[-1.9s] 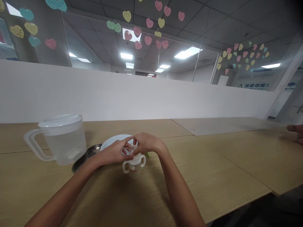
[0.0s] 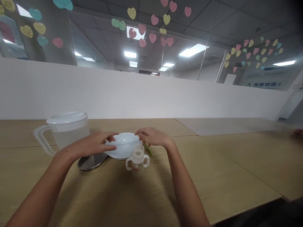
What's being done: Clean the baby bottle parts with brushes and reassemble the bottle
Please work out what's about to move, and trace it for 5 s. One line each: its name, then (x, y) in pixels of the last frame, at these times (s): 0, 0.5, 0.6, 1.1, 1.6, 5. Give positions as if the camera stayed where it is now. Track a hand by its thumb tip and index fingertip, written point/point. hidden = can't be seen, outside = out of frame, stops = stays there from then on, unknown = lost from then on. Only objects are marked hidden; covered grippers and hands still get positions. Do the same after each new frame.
clear baby bottle with white handles: (137, 166) (138, 167) (138, 168) (139, 170) (137, 172) (135, 173)
clear dome bottle cap: (138, 150) (136, 150) (136, 151) (137, 153) (145, 140) hidden
clear silicone nipple: (138, 152) hidden hidden hidden (137, 155) (139, 145)
left hand: (118, 146)/(120, 133) (136, 171)/(140, 156) (137, 171)/(140, 156) (137, 175)/(144, 158) (133, 177)/(138, 163) (131, 179)/(139, 162)
right hand: (139, 137)/(135, 137) (132, 161)/(138, 153) (131, 160)/(139, 154) (131, 161)/(140, 156) (140, 145)/(140, 138) (142, 143)/(137, 145)

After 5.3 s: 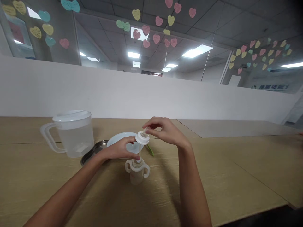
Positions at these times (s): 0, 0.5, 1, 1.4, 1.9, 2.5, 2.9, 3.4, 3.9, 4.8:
white screw collar ring: (143, 138) (152, 122) (153, 124) (147, 127) (143, 130) (131, 133) (129, 132) (121, 139) (120, 144) hidden
clear silicone nipple: (144, 133) (157, 118) (157, 119) (150, 122) (145, 125) (136, 129) (135, 128) (133, 133) (133, 145) hidden
clear bottle straw with round disc: (140, 153) (130, 134) (127, 141) (130, 144) (128, 144) hidden hidden hidden hidden hidden
left hand: (140, 158)/(144, 144) (134, 133)/(135, 136) (127, 142)/(124, 146) (130, 149)/(130, 146) (128, 148)/(130, 139) (141, 136)/(138, 124) (137, 137)/(135, 125) (124, 147)/(131, 133) (123, 146)/(124, 139) (121, 148)/(123, 142)
right hand: (147, 131)/(142, 130) (159, 115)/(158, 114) (159, 116)/(158, 115) (152, 119)/(150, 119) (147, 121)/(146, 121) (134, 125)/(137, 128) (131, 128)/(136, 138) (131, 131)/(140, 140) (133, 151)/(135, 147) (134, 144)/(138, 145)

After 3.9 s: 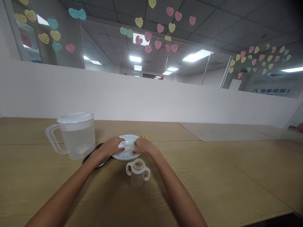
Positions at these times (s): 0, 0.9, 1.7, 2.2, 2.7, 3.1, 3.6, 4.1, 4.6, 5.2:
clear baby bottle with white handles: (138, 174) (138, 174) (136, 171) (134, 169) stops
translucent pitcher with white lid: (78, 136) (78, 136) (78, 136) (80, 136) (84, 137) (89, 138) (87, 142) (85, 143) stops
left hand: (124, 148)/(125, 141) (123, 150)/(124, 144) (67, 125)/(53, 118) unknown
right hand: (134, 153)/(136, 150) (135, 146)/(139, 147) (135, 173)/(132, 158) (133, 170)/(127, 153) (131, 169)/(128, 150) (146, 144)/(145, 133) (207, 108)/(210, 128) (224, 109)/(222, 131) (207, 108)/(205, 129) (202, 107)/(202, 131)

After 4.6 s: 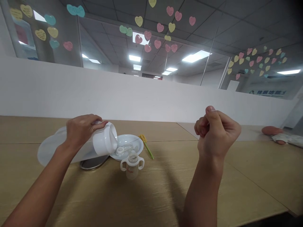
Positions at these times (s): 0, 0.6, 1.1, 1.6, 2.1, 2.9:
translucent pitcher with white lid: (80, 143) (81, 144) (91, 142) (96, 149) stops
left hand: (107, 121)/(98, 122) (107, 121)/(98, 122) (83, 111)/(85, 112) (114, 123)/(108, 125) (116, 124)/(110, 126) (116, 124)/(110, 127)
right hand: (208, 108)/(205, 129) (202, 107)/(202, 131) (199, 107)/(198, 131) (200, 108)/(199, 131) (196, 109)/(196, 132) (195, 110)/(195, 132)

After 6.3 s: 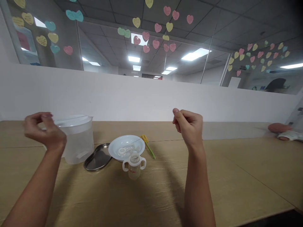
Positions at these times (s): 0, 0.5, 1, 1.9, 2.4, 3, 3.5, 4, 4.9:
clear bottle straw with round disc: hidden hidden (133, 147) (131, 144) (124, 132) (122, 129) (129, 133) (130, 131) (127, 132)
yellow sponge brush with green handle: (148, 146) (148, 144) (156, 131) (149, 126) (134, 129) (137, 129) (135, 139) stops
left hand: (45, 118)/(50, 118) (131, 143)/(132, 142) (129, 147)/(134, 148) (133, 140)/(134, 142) (127, 127)/(127, 132) (123, 123)/(123, 132) (130, 131)/(130, 132) (132, 130)/(132, 131) (129, 130)/(129, 129)
right hand: (175, 110)/(176, 126) (146, 152)/(150, 151) (158, 138)/(159, 139) (155, 133)/(154, 138) (141, 139)/(142, 143) (147, 137)/(147, 141) (144, 145)/(148, 153) (142, 144)/(143, 151) (145, 143)/(150, 152)

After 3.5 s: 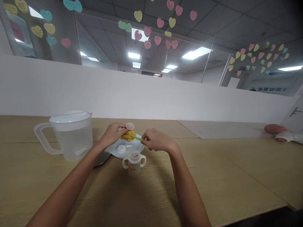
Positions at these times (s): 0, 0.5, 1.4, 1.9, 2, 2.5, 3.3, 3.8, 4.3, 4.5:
clear bottle straw with round disc: (129, 131) (130, 129) (127, 129) (133, 133) (133, 133) (132, 132) (104, 124) (100, 139) (98, 150) (99, 150)
yellow sponge brush with green handle: (135, 137) (135, 137) (137, 137) (136, 140) (136, 140) (135, 140) (143, 132) stops
left hand: (130, 128)/(130, 130) (132, 128)/(132, 128) (129, 127)/(128, 126) (135, 132)/(134, 133) (136, 132)/(135, 133) (137, 131)/(136, 131) (111, 121)/(106, 124) (108, 135)/(102, 137) (108, 144)/(100, 145) (108, 143)/(101, 144)
right hand: (145, 142)/(148, 150) (142, 142)/(143, 149) (146, 141)/(150, 150) (144, 142)/(145, 150) (144, 142)/(145, 150) (143, 143)/(144, 150) (152, 137)/(157, 145) (153, 136)/(159, 142) stops

